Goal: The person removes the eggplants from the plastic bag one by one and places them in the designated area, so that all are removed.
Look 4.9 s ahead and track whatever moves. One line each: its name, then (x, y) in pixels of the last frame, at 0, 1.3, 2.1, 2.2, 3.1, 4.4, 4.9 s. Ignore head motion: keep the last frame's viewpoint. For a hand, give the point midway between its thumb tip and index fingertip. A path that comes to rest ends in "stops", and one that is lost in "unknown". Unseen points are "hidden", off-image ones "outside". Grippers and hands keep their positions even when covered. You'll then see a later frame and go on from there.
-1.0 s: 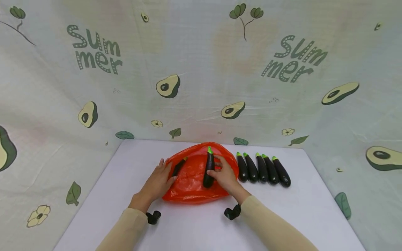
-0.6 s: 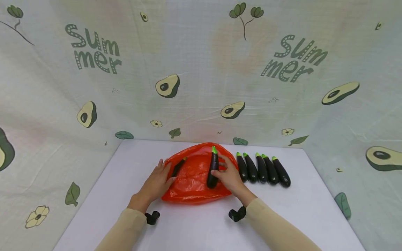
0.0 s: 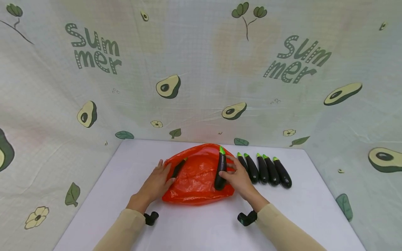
dark purple eggplant with green stem: (221, 170) (251, 185) (256, 203) (256, 203) (255, 204) (253, 201) (253, 200)
right hand: (224, 165) (256, 179) (257, 196) (257, 196) (256, 197) (256, 193) (257, 191)

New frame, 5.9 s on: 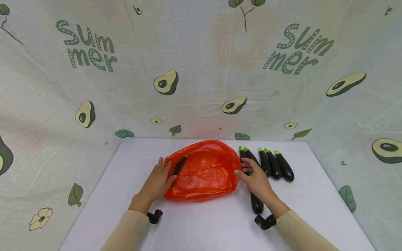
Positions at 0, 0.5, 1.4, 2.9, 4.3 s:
dark purple eggplant with green stem: (179, 166) (179, 166) (179, 166) (180, 170) (192, 169)
right hand: (241, 167) (217, 163) (189, 158) (182, 162) (194, 161)

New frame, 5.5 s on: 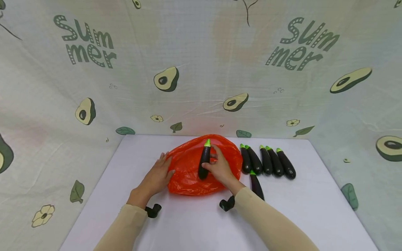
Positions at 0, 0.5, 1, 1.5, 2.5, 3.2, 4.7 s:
dark purple eggplant with green stem: (205, 161) (207, 161) (215, 160) (222, 160) (256, 162) (272, 185) (271, 196)
right hand: (207, 155) (210, 154) (217, 154) (225, 153) (261, 155) (275, 178) (271, 190)

